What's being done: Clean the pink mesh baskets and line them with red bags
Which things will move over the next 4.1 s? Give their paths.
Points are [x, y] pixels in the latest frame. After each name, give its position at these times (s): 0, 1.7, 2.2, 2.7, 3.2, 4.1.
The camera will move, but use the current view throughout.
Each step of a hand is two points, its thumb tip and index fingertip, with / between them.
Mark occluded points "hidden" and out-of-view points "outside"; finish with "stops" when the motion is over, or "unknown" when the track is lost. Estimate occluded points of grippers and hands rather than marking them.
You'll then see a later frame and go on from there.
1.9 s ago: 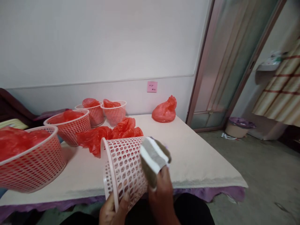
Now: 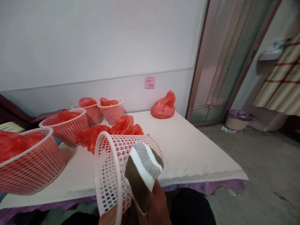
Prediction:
pink mesh basket: hidden [129, 162] [125, 158] [116, 161] [119, 168] [126, 156]
striped cleaning cloth: [143, 170] [151, 177] [147, 176] [143, 166] [165, 158] [143, 182]
right hand: [136, 195]/[130, 181] [138, 196]/[138, 180] [128, 206]/[131, 184] [133, 185]/[133, 170] [156, 167]/[157, 157] [130, 200]/[129, 185]

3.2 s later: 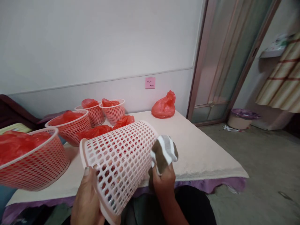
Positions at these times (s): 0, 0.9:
pink mesh basket: [120, 164] [125, 153]
striped cleaning cloth: [164, 155] [142, 177]
left hand: [99, 167]/[101, 158] [115, 170]/[126, 155]
right hand: [154, 164]/[155, 155] [130, 193]/[129, 180]

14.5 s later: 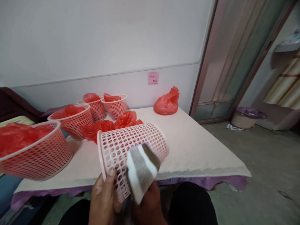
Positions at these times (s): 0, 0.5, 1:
pink mesh basket: [130, 153] [127, 159] [137, 148]
striped cleaning cloth: [165, 162] [158, 163] [147, 180]
left hand: [118, 168]/[119, 163] [110, 161]/[113, 156] [126, 162]/[131, 152]

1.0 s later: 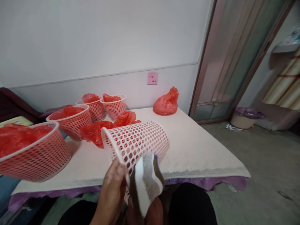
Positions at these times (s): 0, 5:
right hand: [131, 201]/[135, 183] [149, 164]/[144, 159]

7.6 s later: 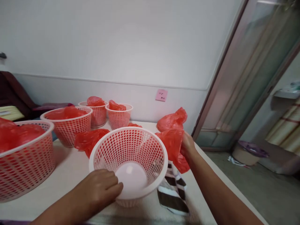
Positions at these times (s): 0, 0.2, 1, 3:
pink mesh basket: [129, 164] [131, 162] [116, 208] [116, 208]
red plastic bag: [173, 148] [178, 148] [237, 195] [155, 114]
left hand: [120, 187]/[116, 194] [117, 178]/[116, 180] outside/[181, 209] unknown
right hand: [176, 131]/[176, 132] [183, 128]/[183, 129] [238, 126]/[232, 114] outside

